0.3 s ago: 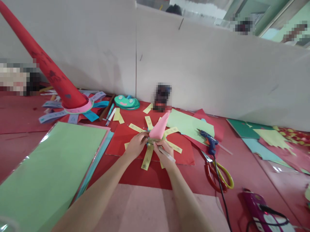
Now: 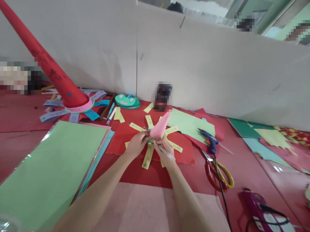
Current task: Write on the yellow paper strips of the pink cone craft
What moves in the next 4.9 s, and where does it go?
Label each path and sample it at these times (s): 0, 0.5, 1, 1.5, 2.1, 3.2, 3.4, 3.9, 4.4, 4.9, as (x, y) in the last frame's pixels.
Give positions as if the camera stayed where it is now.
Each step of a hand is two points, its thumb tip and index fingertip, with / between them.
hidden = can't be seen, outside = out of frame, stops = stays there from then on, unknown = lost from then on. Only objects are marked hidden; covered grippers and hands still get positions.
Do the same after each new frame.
white pen: (167, 153) (168, 153) (168, 153) (168, 153) (168, 152) (169, 151) (170, 151) (179, 147) (170, 148) (171, 148)
right hand: (155, 143)/(156, 147) (156, 142)/(158, 146) (157, 142)/(158, 145) (156, 142)/(157, 148) (156, 142)/(158, 148) (158, 141)/(160, 147) (158, 140)/(161, 146) (171, 136)/(170, 146) (165, 140)/(163, 136) (165, 140)/(166, 136)

